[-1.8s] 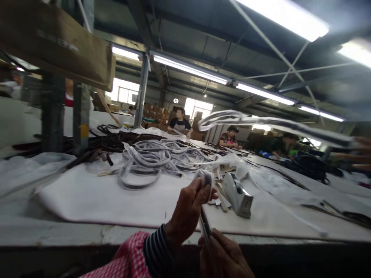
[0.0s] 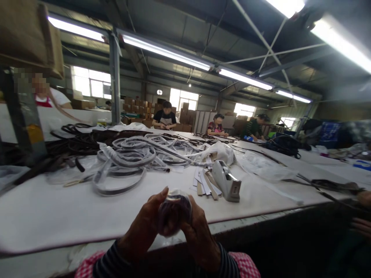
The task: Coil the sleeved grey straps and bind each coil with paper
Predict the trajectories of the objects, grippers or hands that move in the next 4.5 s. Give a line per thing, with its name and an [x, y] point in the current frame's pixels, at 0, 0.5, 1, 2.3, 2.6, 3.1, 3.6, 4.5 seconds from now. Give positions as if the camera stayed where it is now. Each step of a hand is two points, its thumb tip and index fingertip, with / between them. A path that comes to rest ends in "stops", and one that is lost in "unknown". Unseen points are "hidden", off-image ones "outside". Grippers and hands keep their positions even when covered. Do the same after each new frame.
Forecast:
sleeved grey strap: [174, 212] [167, 207] [154, 188] [158, 201] [158, 194] [162, 188] [168, 191] [177, 184]
left hand: [170, 188]/[175, 205] [157, 188]/[162, 210] [158, 192]/[156, 195] [153, 206]/[156, 209] [162, 204]/[162, 203] [163, 204]/[164, 204] [169, 195]/[166, 196] [173, 177]/[177, 180]
right hand: [182, 227]/[191, 199] [170, 210]/[170, 203] [163, 188]/[161, 191] [165, 207]/[163, 201] [161, 208]/[161, 202] [159, 206]/[162, 202] [202, 183]/[205, 181] unknown

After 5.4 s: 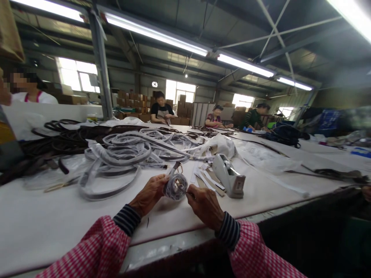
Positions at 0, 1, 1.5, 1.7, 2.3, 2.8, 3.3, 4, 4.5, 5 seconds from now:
sleeved grey strap: [176, 186] [172, 184] [167, 182] [165, 183] [168, 189] [168, 195] [167, 196] [166, 188] [167, 191] [168, 195]
paper strip: [187, 192] [179, 185] [179, 193] [176, 196] [174, 198] [170, 189] [169, 191] [169, 195] [169, 198] [170, 201]
left hand: [172, 177]/[175, 183] [171, 176]/[173, 181] [168, 174]/[170, 180] [168, 174]/[169, 182] [173, 200]/[171, 200] [170, 188]/[173, 185] [171, 190]/[169, 188] [171, 202]/[174, 197] [170, 201]/[171, 202] [169, 204]/[169, 201]
right hand: [188, 193]/[189, 197] [176, 184]/[179, 188] [185, 189]/[180, 191] [184, 198]/[173, 193] [177, 201]/[175, 206] [174, 195]/[174, 193] [170, 196]/[171, 196] [170, 198]/[168, 198] [179, 211]/[170, 205] [181, 217]/[168, 200]

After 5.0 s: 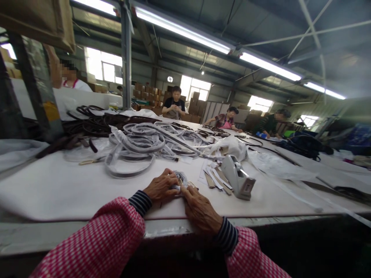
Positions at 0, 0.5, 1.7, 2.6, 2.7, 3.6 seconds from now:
sleeved grey strap: [180, 184] [180, 180] [177, 174] stops
paper strip: [180, 189] [179, 186] [180, 176] [180, 173] [179, 174] hidden
piece of clear tape: hidden hidden [252, 185] [184, 173] [183, 173] hidden
left hand: [180, 192]/[179, 189] [180, 188]/[179, 188] [181, 178]/[178, 178] [181, 175]/[178, 179] stops
right hand: [190, 205]/[179, 188] [216, 186]/[209, 175] [252, 185]/[255, 190] [182, 173]/[188, 180] [182, 173]/[188, 180] [185, 178]/[178, 172]

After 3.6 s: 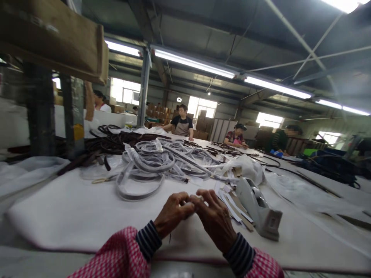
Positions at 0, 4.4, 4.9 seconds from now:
left hand: [195, 205]/[190, 211] [191, 221]/[195, 215] [158, 243]/[155, 245]

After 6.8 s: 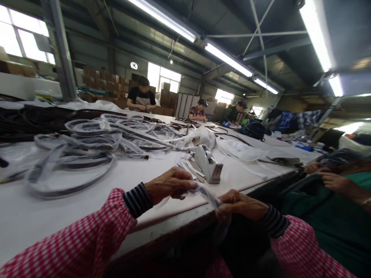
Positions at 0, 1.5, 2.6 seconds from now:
sleeved grey strap: [210, 198] [202, 177] [206, 216]
left hand: [202, 185]/[193, 192] [201, 177]/[201, 189] [217, 218]/[220, 223]
right hand: [219, 210]/[219, 219] [211, 173]/[205, 170] [210, 214]/[205, 222]

